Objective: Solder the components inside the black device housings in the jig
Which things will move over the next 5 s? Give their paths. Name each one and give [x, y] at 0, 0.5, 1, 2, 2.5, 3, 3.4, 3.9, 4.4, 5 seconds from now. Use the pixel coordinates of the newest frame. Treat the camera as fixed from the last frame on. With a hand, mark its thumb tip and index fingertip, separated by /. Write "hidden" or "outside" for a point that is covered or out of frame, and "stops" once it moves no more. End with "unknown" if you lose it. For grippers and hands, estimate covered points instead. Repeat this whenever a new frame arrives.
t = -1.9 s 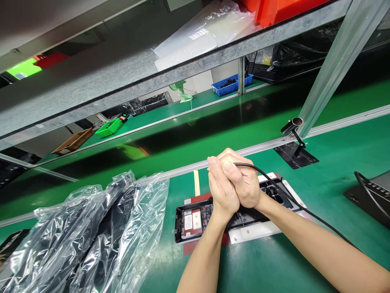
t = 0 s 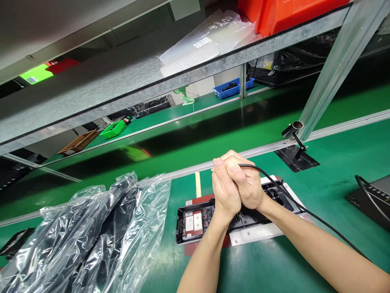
yellow-handled soldering iron: [236, 182] [236, 183] [231, 186] [222, 189] [221, 189] [222, 189] [222, 190] [221, 190] [220, 191] [226, 187]
right hand: [229, 165]/[217, 179] [229, 166]/[214, 176] [227, 164]/[208, 171] [223, 163]/[229, 182] [222, 165]/[226, 183] stops

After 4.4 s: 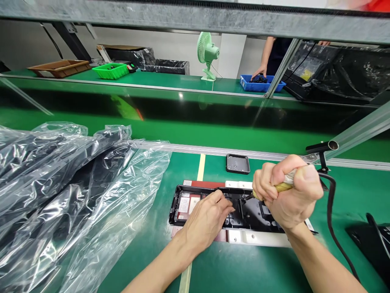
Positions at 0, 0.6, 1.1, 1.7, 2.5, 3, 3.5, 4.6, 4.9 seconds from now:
yellow-handled soldering iron: [273, 188] [283, 186] [282, 186] [282, 187] [282, 188] [271, 189] [272, 189] hidden hidden
right hand: [297, 158]/[281, 184] [291, 162]/[276, 183] [293, 161]/[274, 185] [290, 162]/[274, 184] [299, 159]/[280, 183] [300, 156]/[284, 180] [304, 155]/[285, 181] unknown

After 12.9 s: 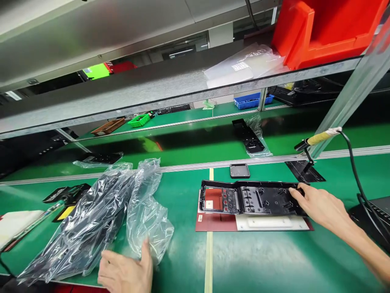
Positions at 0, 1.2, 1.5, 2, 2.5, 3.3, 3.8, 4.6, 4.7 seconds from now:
yellow-handled soldering iron: [318, 138] [318, 138] [318, 138] [318, 138] [322, 139] [371, 140] [352, 159] [295, 179] [291, 180]
black device housing: [253, 199] [246, 203] stops
clear plastic bag: [148, 213] [172, 188] stops
left hand: [150, 235]/[102, 246] [226, 198]/[226, 190] [235, 172]/[233, 173] [239, 169]/[235, 169] [257, 193]/[258, 197] [267, 205]/[273, 209] [262, 210]/[274, 205] [242, 203]/[252, 196] [242, 203]/[251, 196]
right hand: [293, 186]/[299, 195] [284, 198]/[285, 189] [299, 205]/[295, 198] [303, 199]/[296, 195] [317, 136]/[331, 128] outside [381, 138]/[370, 141] [296, 158]/[291, 176] [291, 160]/[288, 177]

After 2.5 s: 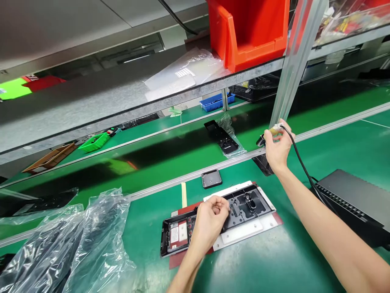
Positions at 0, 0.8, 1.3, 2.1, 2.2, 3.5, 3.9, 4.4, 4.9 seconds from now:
yellow-handled soldering iron: [273, 133] [297, 140] [285, 163] [248, 188] [245, 189] [244, 195] [243, 195] [246, 192] [245, 191]
left hand: [226, 203]/[229, 206] [239, 211]/[245, 214] [234, 219]/[244, 211] [215, 217]/[222, 207] [214, 217]/[222, 207] [207, 176]/[206, 179] [208, 175]/[206, 177] [214, 185]/[217, 188] [235, 199]/[239, 206]
right hand: [268, 132]/[277, 122] [308, 123]/[322, 115] [300, 140]/[293, 145] [242, 169]/[244, 186] [239, 171]/[242, 187] [236, 182]/[243, 198] [235, 180]/[240, 195] stops

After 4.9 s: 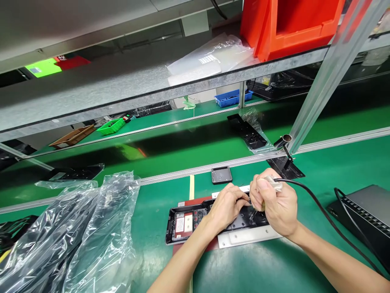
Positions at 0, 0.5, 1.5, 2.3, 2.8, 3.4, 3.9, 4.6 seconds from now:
left hand: [247, 199]/[251, 208] [245, 202]/[253, 204] [214, 171]/[216, 175] [228, 219]/[232, 221] [227, 223]/[232, 219] [211, 188]/[214, 190] [223, 177]/[217, 174] [222, 202]/[225, 208]

